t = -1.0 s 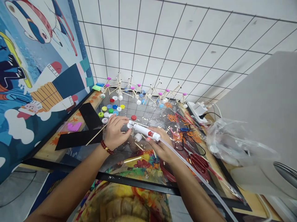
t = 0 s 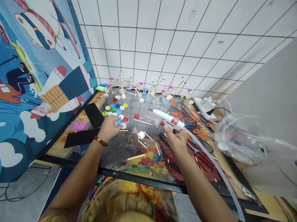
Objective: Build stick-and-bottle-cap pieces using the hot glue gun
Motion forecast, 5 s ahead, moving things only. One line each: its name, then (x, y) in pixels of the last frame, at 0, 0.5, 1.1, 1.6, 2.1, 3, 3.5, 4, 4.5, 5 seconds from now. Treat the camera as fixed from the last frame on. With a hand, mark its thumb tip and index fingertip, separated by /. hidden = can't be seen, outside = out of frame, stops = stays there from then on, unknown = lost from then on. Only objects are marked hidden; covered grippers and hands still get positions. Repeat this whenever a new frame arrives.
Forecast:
white hot glue gun: (169, 120) (171, 118) (167, 119) (167, 119) (166, 120) (156, 125) (153, 127) stops
white bottle cap: (109, 119) (109, 119) (109, 119) (109, 119) (116, 119) (134, 118) stops
left hand: (122, 124)/(121, 120) (114, 115)/(114, 115) (120, 118)/(118, 118) (107, 112)/(109, 111) unknown
right hand: (164, 125)/(164, 120) (166, 124)/(166, 121) (163, 125)/(163, 121) (162, 125)/(163, 121) (161, 126)/(162, 121) (154, 132)/(153, 124) (152, 133)/(150, 126) stops

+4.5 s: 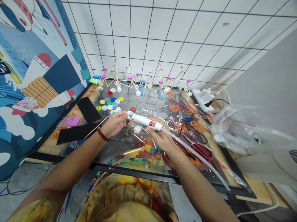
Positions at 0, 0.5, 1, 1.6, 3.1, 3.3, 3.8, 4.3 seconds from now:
white hot glue gun: (147, 122) (146, 122) (157, 117) (146, 122) (147, 123) (153, 120) (162, 115) (163, 113)
white bottle cap: (130, 115) (130, 114) (126, 111) (127, 115) (130, 115) (120, 107) (116, 135) (115, 138)
left hand: (129, 115)/(133, 115) (130, 116)/(132, 112) (127, 113)/(126, 107) (128, 118)/(129, 106) (130, 117)/(132, 112) (121, 109)/(122, 106) (117, 139)/(117, 130) (108, 139)/(114, 127)
right hand: (147, 128)/(145, 120) (146, 128)/(143, 121) (154, 124)/(153, 119) (146, 128)/(144, 121) (146, 128)/(144, 121) (150, 126)/(149, 119) (158, 120)/(158, 116) (160, 119)/(159, 114)

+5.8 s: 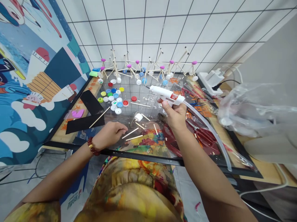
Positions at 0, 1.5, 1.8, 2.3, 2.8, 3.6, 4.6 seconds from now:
white hot glue gun: (167, 95) (164, 96) (164, 95) (155, 102) stops
short wooden stick: (130, 133) (138, 134) (133, 126) (132, 109) (131, 111) (130, 111) (130, 109)
left hand: (124, 131)/(127, 135) (132, 135)/(136, 137) (137, 125)/(139, 124) (135, 109)/(132, 107) (134, 111)/(132, 109) (134, 113)/(129, 109) (134, 114)/(128, 108)
right hand: (162, 101)/(163, 99) (160, 103)/(160, 100) (161, 102)/(160, 100) (154, 108)/(153, 105) (153, 109)/(151, 105) (153, 110)/(152, 109) (153, 109)/(153, 107)

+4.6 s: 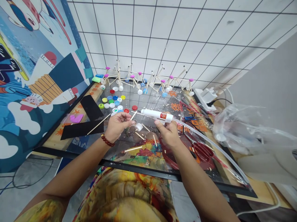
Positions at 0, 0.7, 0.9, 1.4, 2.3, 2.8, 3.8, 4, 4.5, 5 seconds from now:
left hand: (136, 124)/(130, 118) (135, 119)/(131, 117) stops

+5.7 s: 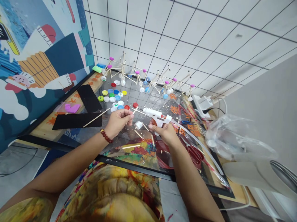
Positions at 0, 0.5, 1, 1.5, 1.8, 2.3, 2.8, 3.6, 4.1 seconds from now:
short wooden stick: (133, 113) (133, 114) (132, 112) (134, 113) (134, 113) (133, 113) (141, 119) (156, 130) (157, 126)
right hand: (149, 125)/(151, 124) (151, 122)/(155, 122) (148, 124)/(148, 121) (148, 124)/(150, 122) (148, 124)/(150, 122) (148, 124)/(150, 124) (150, 121)/(155, 123) (160, 121)/(161, 115) (157, 122)/(158, 116)

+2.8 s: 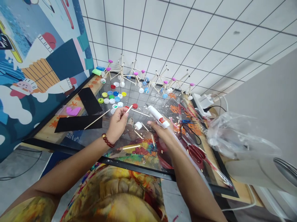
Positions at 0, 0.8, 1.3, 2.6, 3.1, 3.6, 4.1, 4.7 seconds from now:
white hot glue gun: (158, 117) (160, 112) (158, 112) (162, 113) (166, 113) (158, 115) stops
short wooden stick: (139, 119) (155, 130) (156, 126) (138, 105) (135, 108) (136, 111) stops
right hand: (149, 121)/(154, 123) (159, 121)/(159, 115) (157, 123)/(157, 117) (156, 119)/(156, 119) (163, 116)/(160, 122) (153, 120)/(150, 117) (154, 121)/(152, 118) (152, 122)/(151, 119)

